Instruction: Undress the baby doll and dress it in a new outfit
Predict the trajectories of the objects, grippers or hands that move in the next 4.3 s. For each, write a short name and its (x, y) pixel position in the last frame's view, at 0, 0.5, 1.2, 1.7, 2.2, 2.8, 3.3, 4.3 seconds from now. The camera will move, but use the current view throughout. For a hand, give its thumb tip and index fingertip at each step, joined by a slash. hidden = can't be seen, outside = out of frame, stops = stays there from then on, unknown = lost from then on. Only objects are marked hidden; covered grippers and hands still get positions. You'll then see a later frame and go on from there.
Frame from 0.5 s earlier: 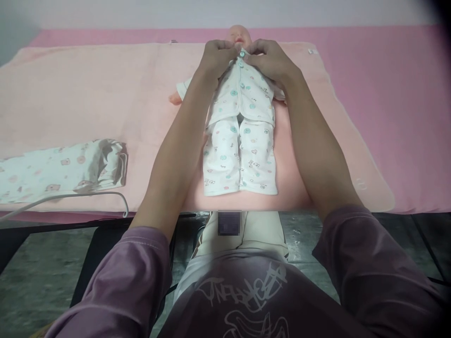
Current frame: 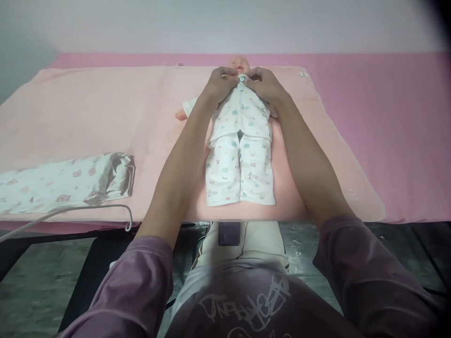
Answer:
left hand: (248, 77)/(240, 70) (238, 83)/(234, 77) (224, 84)/(220, 81) (215, 99)/(212, 96) unknown
right hand: (238, 78)/(243, 79) (239, 82)/(244, 78) (248, 83)/(252, 81) (260, 94)/(260, 92) (275, 109)/(273, 104) (275, 137)/(279, 133) (242, 229)/(238, 213) (248, 222)/(241, 210)

